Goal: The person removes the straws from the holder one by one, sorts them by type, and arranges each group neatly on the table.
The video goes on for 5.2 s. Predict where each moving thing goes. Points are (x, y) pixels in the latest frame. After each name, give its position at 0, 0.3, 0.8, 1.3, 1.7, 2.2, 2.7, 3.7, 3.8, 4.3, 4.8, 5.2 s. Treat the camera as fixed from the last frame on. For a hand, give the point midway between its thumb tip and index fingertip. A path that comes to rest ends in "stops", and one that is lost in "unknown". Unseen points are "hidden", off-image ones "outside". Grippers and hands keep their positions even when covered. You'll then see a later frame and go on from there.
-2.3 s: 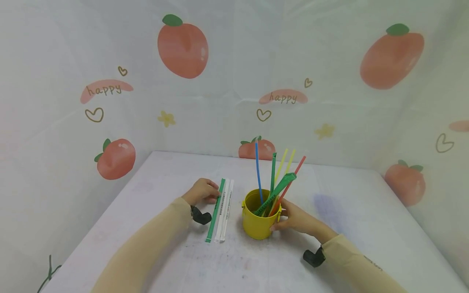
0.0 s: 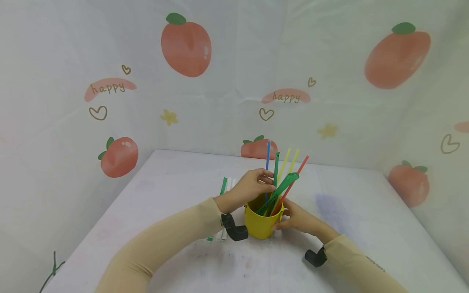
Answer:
green wrapped straw: (276, 181) (276, 182) (279, 183) (279, 183) (277, 181) (269, 169) (257, 156) (221, 169) (219, 174) (211, 193) (211, 202) (212, 204)
left hand: (274, 183) (274, 185) (277, 188) (277, 186) (275, 185) (267, 170) (250, 148) (217, 152) (216, 156) (211, 176) (212, 186) (213, 190)

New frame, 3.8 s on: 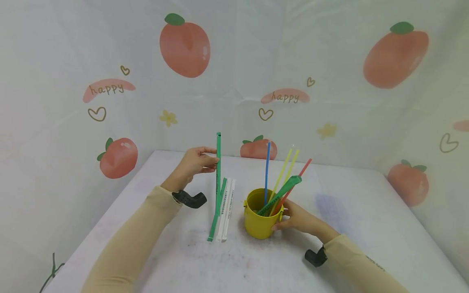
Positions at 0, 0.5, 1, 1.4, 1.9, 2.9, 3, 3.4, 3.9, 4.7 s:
green wrapped straw: (218, 174) (211, 193) (210, 202) (212, 204) (213, 205) (213, 207) (213, 207) (213, 207) (216, 193) (216, 193)
left hand: (215, 157) (211, 176) (212, 187) (213, 190) (213, 192) (213, 193) (213, 193) (213, 193) (213, 193) (224, 170)

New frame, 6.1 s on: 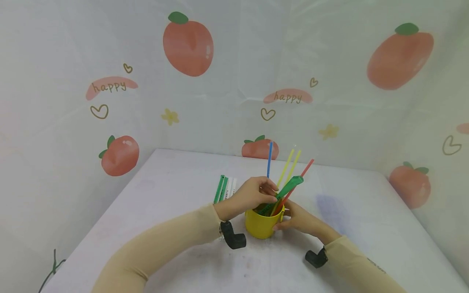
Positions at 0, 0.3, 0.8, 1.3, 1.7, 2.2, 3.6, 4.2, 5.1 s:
green wrapped straw: (279, 195) (279, 195) (280, 195) (280, 196) (276, 190) (263, 172) (214, 166) (207, 194) (209, 205)
left hand: (275, 196) (277, 198) (278, 200) (278, 200) (274, 194) (264, 170) (210, 159) (206, 182) (209, 194)

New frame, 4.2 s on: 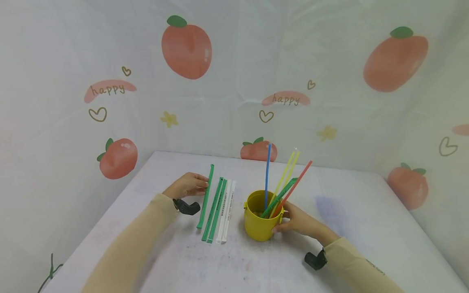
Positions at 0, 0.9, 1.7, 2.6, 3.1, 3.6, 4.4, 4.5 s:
green wrapped straw: (206, 196) (208, 206) (208, 206) (208, 207) (213, 192) stops
left hand: (205, 184) (207, 196) (208, 197) (207, 197) (207, 194) (224, 175) (267, 186) (270, 189)

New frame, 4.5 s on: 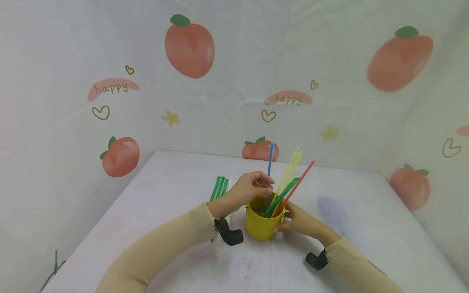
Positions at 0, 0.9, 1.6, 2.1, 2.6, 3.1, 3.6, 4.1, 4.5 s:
green wrapped straw: (281, 197) (281, 197) (282, 198) (281, 197) (275, 191) (266, 178) (249, 159) (226, 160) (213, 178)
left hand: (272, 188) (280, 196) (281, 201) (280, 202) (275, 191) (266, 173) (247, 151) (223, 148) (212, 165)

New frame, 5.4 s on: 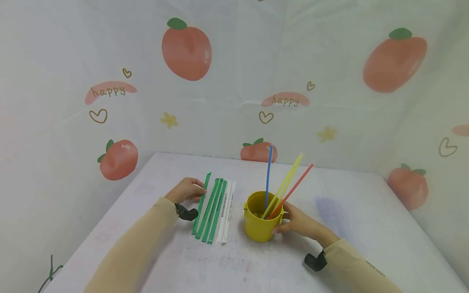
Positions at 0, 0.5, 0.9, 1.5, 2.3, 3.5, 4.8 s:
green wrapped straw: (202, 203) (201, 206) (203, 207) (203, 207) (201, 206) (199, 214) (199, 214)
left hand: (202, 191) (203, 194) (203, 196) (203, 197) (202, 196) (226, 173) (262, 177)

